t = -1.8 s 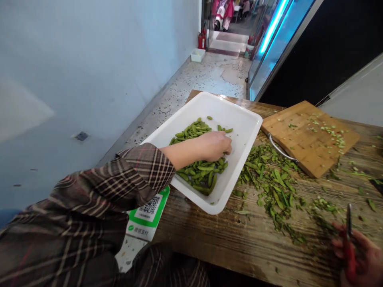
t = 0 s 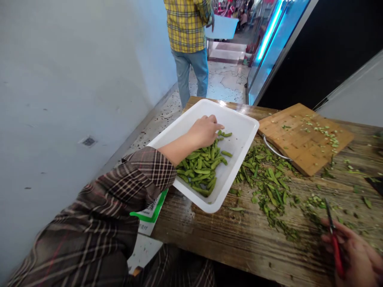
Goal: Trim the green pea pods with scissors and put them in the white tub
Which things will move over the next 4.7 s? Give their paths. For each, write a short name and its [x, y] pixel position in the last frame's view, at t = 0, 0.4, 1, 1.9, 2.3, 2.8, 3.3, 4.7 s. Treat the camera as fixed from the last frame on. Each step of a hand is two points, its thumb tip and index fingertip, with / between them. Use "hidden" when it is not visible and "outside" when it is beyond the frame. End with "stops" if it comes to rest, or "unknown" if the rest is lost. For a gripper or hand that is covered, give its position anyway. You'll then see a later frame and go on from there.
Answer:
red-handled scissors: hidden [326, 235] [321, 230] [334, 232] [362, 257] outside outside outside
green pea pod: hidden hidden hidden [227, 107] [332, 225] [351, 275] outside outside
left hand: [217, 133]/[224, 130] [222, 144]/[222, 146] [219, 139]/[219, 144] [234, 114]/[230, 109] [355, 251]/[328, 222] outside/[344, 261] outside/[359, 283] outside

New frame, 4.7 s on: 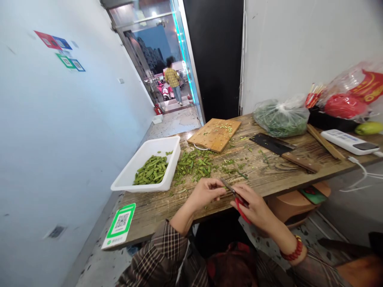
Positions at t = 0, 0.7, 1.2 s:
red-handled scissors: [237, 199] [228, 199] [228, 198]
left hand: [228, 191]/[226, 192] [220, 186]/[216, 184] [219, 186]/[215, 185]
right hand: [234, 203]/[228, 189] [221, 202]/[220, 186] [223, 202]/[218, 187]

